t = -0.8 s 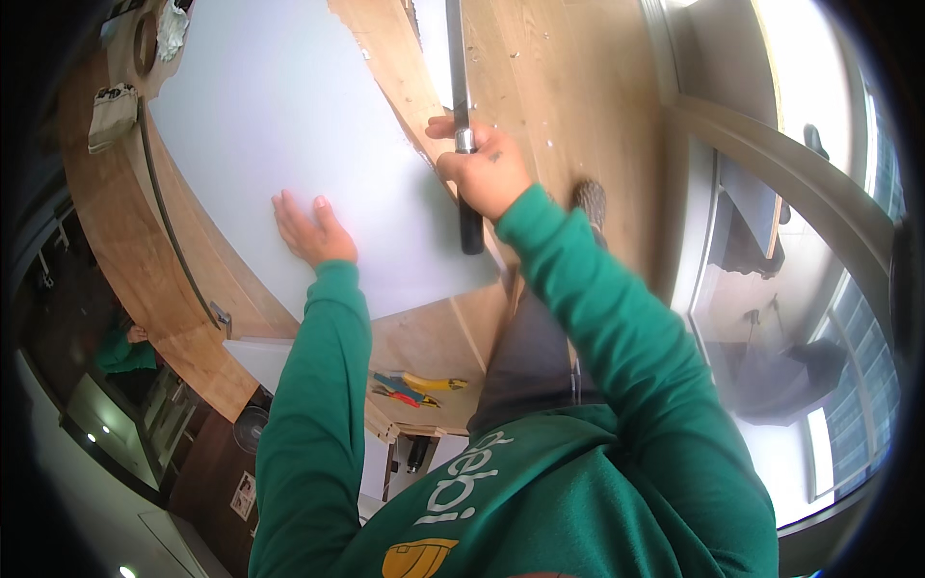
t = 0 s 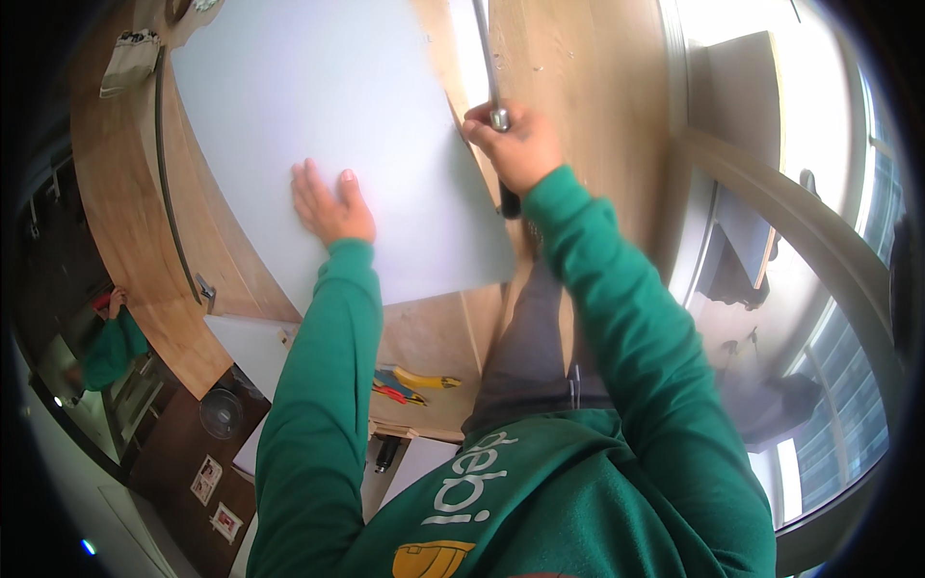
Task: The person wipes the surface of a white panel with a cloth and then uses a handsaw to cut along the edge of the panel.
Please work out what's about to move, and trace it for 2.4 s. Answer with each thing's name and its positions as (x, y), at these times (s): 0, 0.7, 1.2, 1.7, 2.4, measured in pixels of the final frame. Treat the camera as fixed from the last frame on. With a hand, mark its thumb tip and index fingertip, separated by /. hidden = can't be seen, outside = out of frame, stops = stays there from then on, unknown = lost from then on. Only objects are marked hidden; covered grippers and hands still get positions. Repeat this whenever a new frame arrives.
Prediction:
long metal file with black handle: (497, 110) (508, 113) (482, 95) (491, 100) (527, 130)
right hand: (472, 125)/(476, 126) (489, 131)/(501, 137) (463, 112)/(471, 112) (472, 122)/(480, 125) (506, 148)/(517, 151)

